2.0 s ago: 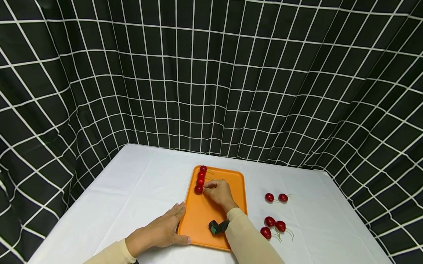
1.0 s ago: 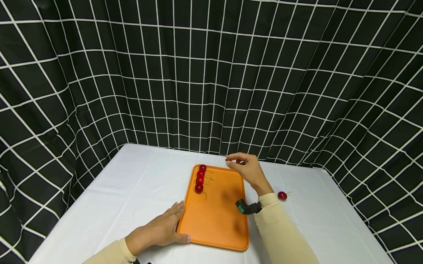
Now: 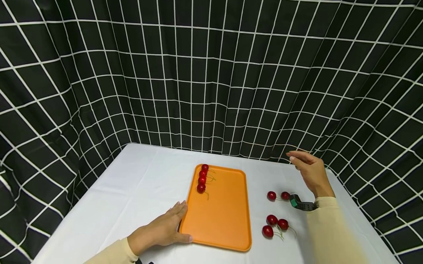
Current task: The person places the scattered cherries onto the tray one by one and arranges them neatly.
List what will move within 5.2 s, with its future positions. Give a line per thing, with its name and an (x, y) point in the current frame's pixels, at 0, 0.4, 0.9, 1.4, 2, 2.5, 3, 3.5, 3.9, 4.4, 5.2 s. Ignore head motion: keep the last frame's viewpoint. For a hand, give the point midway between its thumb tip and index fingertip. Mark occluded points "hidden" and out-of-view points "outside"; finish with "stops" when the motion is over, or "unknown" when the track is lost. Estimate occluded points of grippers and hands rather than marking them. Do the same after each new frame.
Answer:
red cherry with stem: (286, 196) (286, 196) (286, 196) (286, 196) (290, 185) (293, 166) (274, 153) (244, 151) (219, 160) (203, 175) (198, 195)
right hand: (293, 156) (298, 175) (293, 190) (295, 195) (299, 188) (303, 169) (285, 157) (256, 154) (231, 163) (215, 177) (210, 195)

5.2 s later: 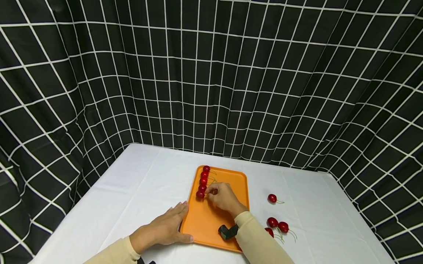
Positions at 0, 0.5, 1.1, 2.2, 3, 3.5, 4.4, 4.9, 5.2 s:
red cherry with stem: (272, 198) (272, 198) (272, 198) (272, 198) (272, 198) (272, 198) (272, 197) (278, 192) (282, 184)
right hand: (211, 196) (211, 197) (212, 195) (256, 158) (300, 163) (288, 184) (282, 201) (287, 194) (292, 187)

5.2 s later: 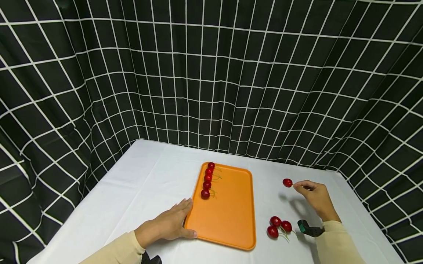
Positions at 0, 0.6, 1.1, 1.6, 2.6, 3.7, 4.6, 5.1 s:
red cherry with stem: (288, 183) (279, 164) (257, 157) (235, 163) (203, 196) (205, 204) stops
right hand: (299, 186) (291, 167) (271, 160) (249, 168) (215, 198) (214, 202) stops

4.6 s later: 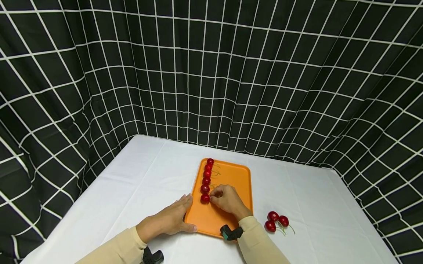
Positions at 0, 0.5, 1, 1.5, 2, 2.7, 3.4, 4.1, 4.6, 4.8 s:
right hand: (214, 198) (214, 200) (213, 199) (215, 197) (223, 183) (287, 175) (309, 202) (292, 223) stops

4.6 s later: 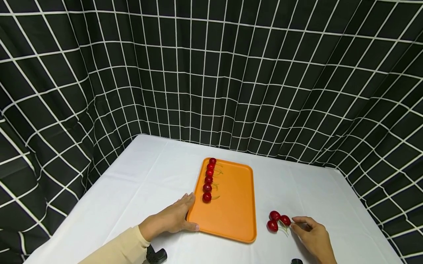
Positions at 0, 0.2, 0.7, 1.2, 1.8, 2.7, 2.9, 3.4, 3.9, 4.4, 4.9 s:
red cherry with stem: (286, 221) (285, 220) (284, 221) (284, 220) (296, 202) (257, 173) (240, 172) (212, 184) (205, 199) (204, 205) (204, 206)
right hand: (297, 224) (297, 223) (295, 225) (294, 226) (305, 210) (267, 180) (250, 179) (221, 189) (215, 203) (214, 208) (214, 208)

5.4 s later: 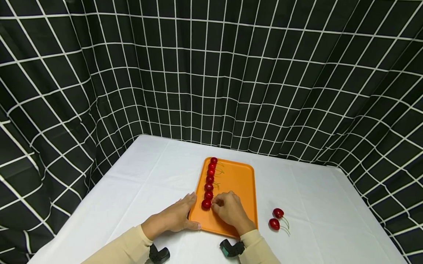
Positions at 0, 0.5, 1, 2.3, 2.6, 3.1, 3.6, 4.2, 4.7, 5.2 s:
red cherry with stem: (278, 213) (278, 213) (278, 213) (278, 213) (278, 214) (281, 211) (293, 197) (288, 178) (257, 177) (224, 188)
right hand: (217, 206) (226, 190) (264, 171) (286, 216) (288, 220) (292, 217) (304, 202) (302, 184) (272, 183) (237, 193)

